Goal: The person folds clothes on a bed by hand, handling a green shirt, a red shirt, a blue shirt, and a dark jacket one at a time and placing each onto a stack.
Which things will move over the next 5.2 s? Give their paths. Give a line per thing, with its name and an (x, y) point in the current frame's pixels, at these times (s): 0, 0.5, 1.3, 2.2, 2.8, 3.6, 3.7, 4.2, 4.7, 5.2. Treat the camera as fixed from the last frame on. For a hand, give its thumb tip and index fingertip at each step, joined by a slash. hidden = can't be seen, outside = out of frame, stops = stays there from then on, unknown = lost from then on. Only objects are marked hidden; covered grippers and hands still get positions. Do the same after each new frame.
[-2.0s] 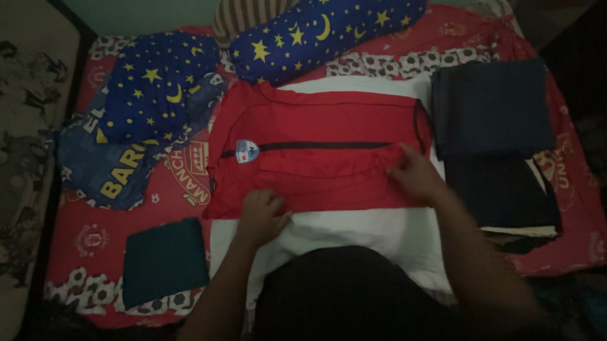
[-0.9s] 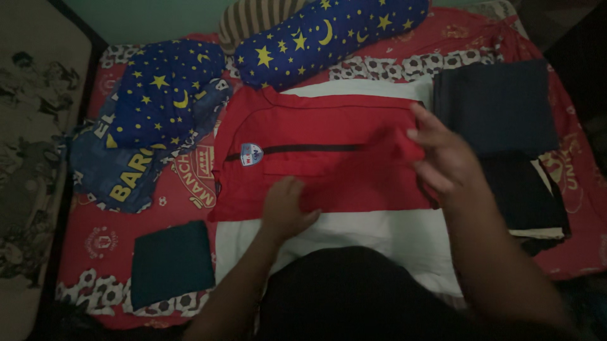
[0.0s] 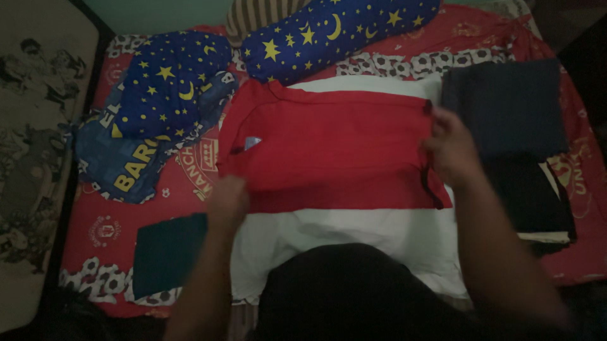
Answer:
red shirt: (327, 150) (326, 148) (334, 155) (323, 164) (326, 174) (320, 166) (319, 167) (326, 173) (327, 174) (325, 179)
left hand: (242, 189)/(243, 185) (267, 205)/(259, 203) (249, 96)/(234, 97) (212, 161)/(209, 158) (233, 140)/(232, 138) (271, 197)/(260, 190) (266, 195)/(259, 189) (258, 199)/(256, 185) (257, 198)/(257, 189) (259, 202)/(254, 180)
right hand: (427, 141)/(433, 112) (422, 173)/(428, 152) (404, 103)/(406, 88) (432, 152)/(434, 157) (378, 190)/(386, 171) (285, 135)/(285, 120) (284, 131)/(286, 116) (410, 188)/(403, 173) (358, 195)/(364, 166) (428, 193)/(421, 194)

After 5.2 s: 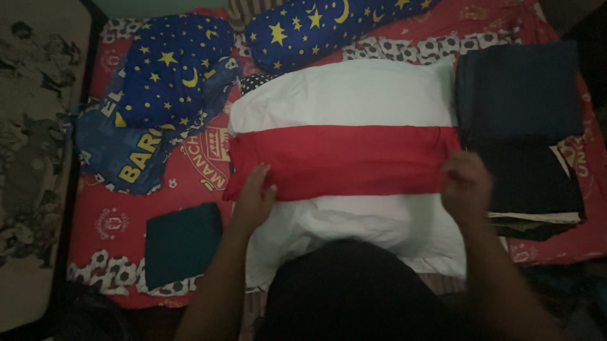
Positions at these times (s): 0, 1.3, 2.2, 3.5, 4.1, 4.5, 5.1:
left hand: (274, 189)/(268, 167) (274, 194)/(274, 189) (254, 187)/(254, 174) (276, 205)/(270, 188) (242, 192)/(250, 185) (234, 154)/(239, 150) (268, 145)/(255, 128)
right hand: (450, 172)/(443, 173) (443, 216)/(426, 168) (434, 199)/(434, 180) (410, 218)/(405, 207) (409, 211)/(403, 195) (427, 171)/(424, 175) (441, 160)/(445, 146)

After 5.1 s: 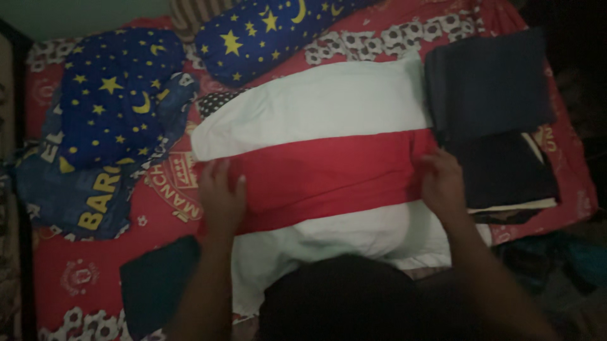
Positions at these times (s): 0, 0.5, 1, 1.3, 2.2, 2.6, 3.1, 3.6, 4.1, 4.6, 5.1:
red shirt: (321, 178) (320, 178) (285, 178) (282, 179) (375, 167) (350, 167) (337, 172) (220, 241) (162, 252) (153, 213) (153, 213)
left hand: (244, 180)/(227, 164) (282, 209)/(277, 192) (306, 178)/(304, 164) (279, 188)/(266, 176) (358, 184)/(354, 168) (328, 186)/(314, 173) (291, 199)/(292, 193) (165, 339)/(201, 287) (95, 311)/(96, 299) (134, 278)/(143, 275) (138, 260)/(134, 250)
right hand: (424, 171)/(426, 158) (414, 165)/(421, 166) (345, 181)/(338, 156) (341, 178)/(356, 158) (418, 163)/(422, 146) (387, 177)/(408, 150) (355, 188)/(335, 185) (199, 272)/(189, 272) (131, 275)/(126, 263) (179, 237)/(178, 242) (170, 240)/(166, 228)

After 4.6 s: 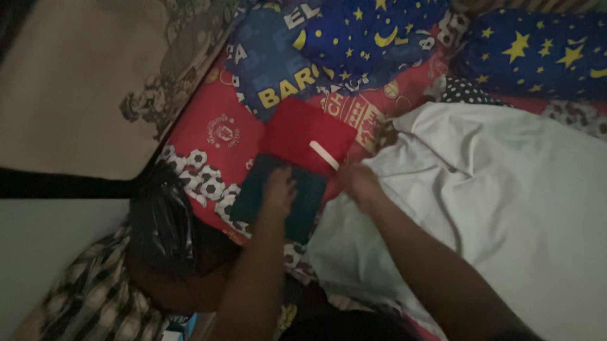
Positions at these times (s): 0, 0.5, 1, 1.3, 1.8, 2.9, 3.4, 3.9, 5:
blue shirt: outside outside outside outside outside outside outside (576, 266) (565, 285)
left hand: (287, 169)/(283, 168) (338, 170)/(332, 157) (555, 233)/(547, 217) outside outside (542, 263)/(515, 225) (549, 216)/(548, 196) (562, 217)/(549, 188) (538, 311)/(520, 296)
right hand: (345, 170)/(340, 174) (374, 178)/(373, 165) (605, 280)/outside outside outside outside outside outside outside

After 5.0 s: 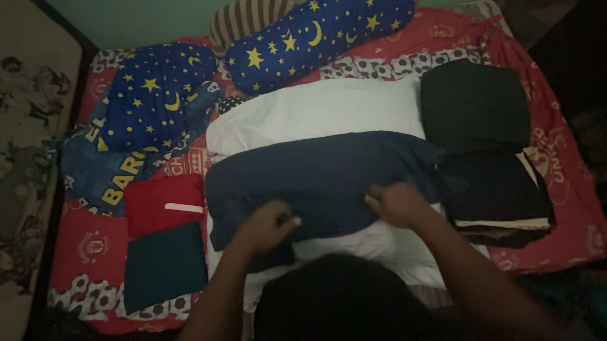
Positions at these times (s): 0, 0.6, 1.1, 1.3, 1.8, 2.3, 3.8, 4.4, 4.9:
blue shirt: (321, 188) (330, 189) (327, 190) (322, 189) (322, 161) (324, 162) (323, 150) (328, 146) (327, 153)
left hand: (297, 221)/(288, 219) (283, 205)/(281, 188) (232, 185)/(227, 185) (217, 160)/(200, 157) (223, 77)/(219, 76) (278, 107)/(248, 70) (275, 230)/(244, 218) (193, 210)/(183, 206) (222, 231)/(216, 208)
right hand: (371, 201)/(377, 200) (391, 212)/(404, 190) (416, 159)/(421, 155) (418, 124)/(421, 124) (412, 63)/(410, 62) (374, 83)/(377, 72) (442, 198)/(442, 186) (470, 178)/(471, 177) (458, 173)/(459, 171)

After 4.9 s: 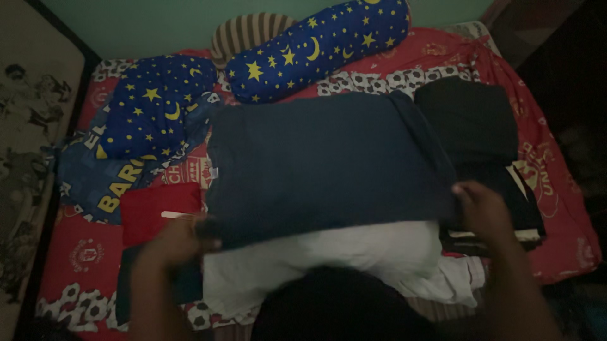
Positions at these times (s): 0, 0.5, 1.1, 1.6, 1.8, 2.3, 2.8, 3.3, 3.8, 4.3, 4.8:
blue shirt: (327, 166) (326, 151) (320, 147) (312, 138) (312, 140) (321, 142) (322, 145) (331, 113) (327, 158) (327, 171) (330, 169)
left hand: (220, 242)/(215, 218) (240, 154)/(208, 129) (232, 163)/(210, 153) (212, 139)/(213, 133) (202, 153)/(203, 147) (245, 195)/(233, 173) (263, 198)/(266, 167) (235, 133)/(228, 120) (232, 219)/(237, 203) (255, 207)/(243, 212) (238, 136)/(221, 135)
right hand: (458, 189)/(458, 187) (430, 148)/(445, 129) (310, 152)/(309, 129) (234, 128)/(225, 107) (242, 126)/(233, 123) (318, 165)/(311, 153) (410, 196)/(403, 166) (442, 111)/(437, 95) (449, 205)/(442, 195) (421, 194)/(421, 187) (398, 106)/(404, 91)

